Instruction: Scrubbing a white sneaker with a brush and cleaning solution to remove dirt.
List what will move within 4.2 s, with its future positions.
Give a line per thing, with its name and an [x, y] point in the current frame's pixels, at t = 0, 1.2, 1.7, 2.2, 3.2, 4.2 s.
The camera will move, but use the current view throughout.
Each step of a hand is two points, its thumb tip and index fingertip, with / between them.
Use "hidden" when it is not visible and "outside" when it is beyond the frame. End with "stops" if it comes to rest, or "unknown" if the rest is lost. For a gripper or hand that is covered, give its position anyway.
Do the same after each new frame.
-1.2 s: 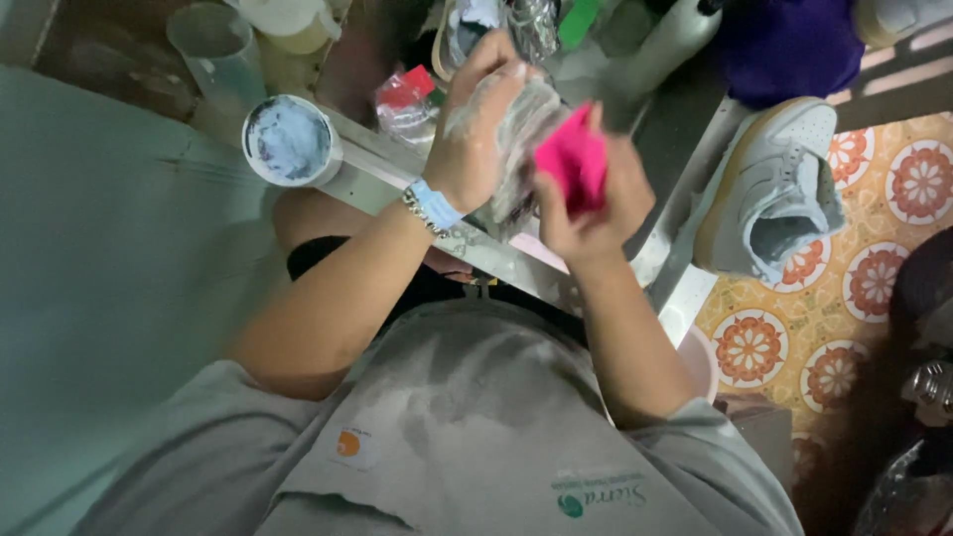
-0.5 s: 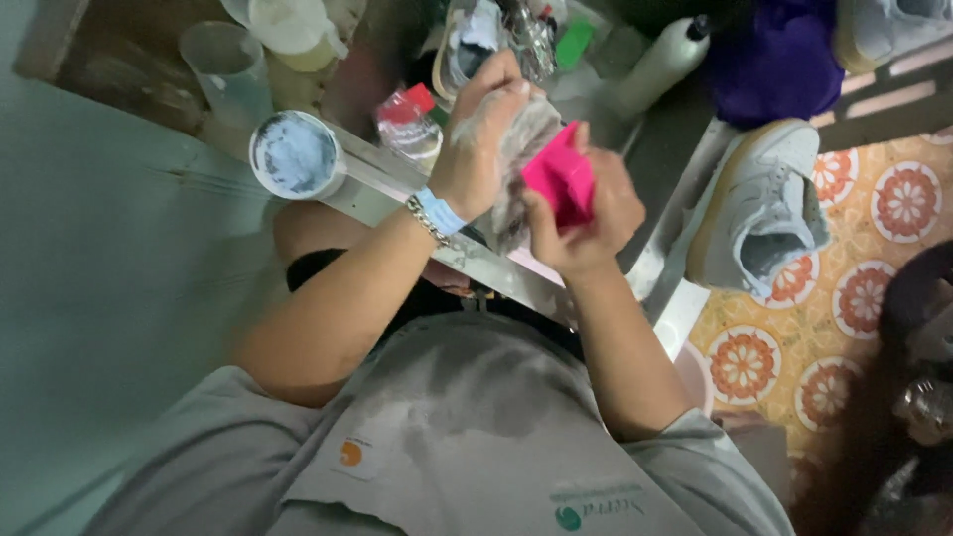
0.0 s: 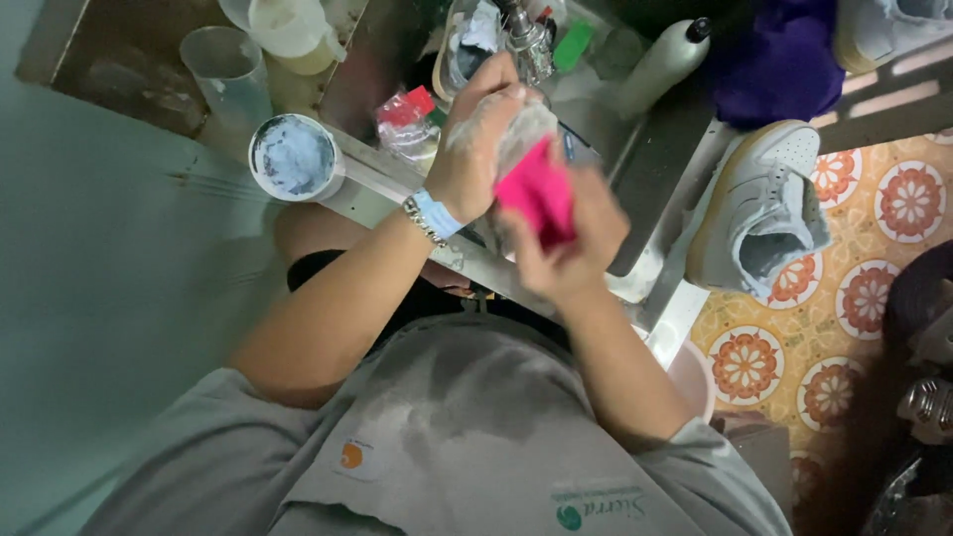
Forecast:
soapy white sneaker: [514, 161] [518, 174] [517, 167] [517, 165] [457, 207] [474, 250]
pink scrub brush: [538, 194] [584, 174] [558, 177] [542, 211] [565, 203] [580, 221]
left hand: [517, 90]/[514, 119] [516, 102]/[508, 126] [519, 97]/[514, 120] [515, 105]/[514, 128] [465, 190]/[427, 147] [451, 269]/[436, 220]
right hand: [509, 208]/[538, 173] [556, 184]/[579, 199] [524, 192]/[546, 188] [510, 227]/[581, 216] [545, 214]/[579, 221] [557, 235]/[576, 224]

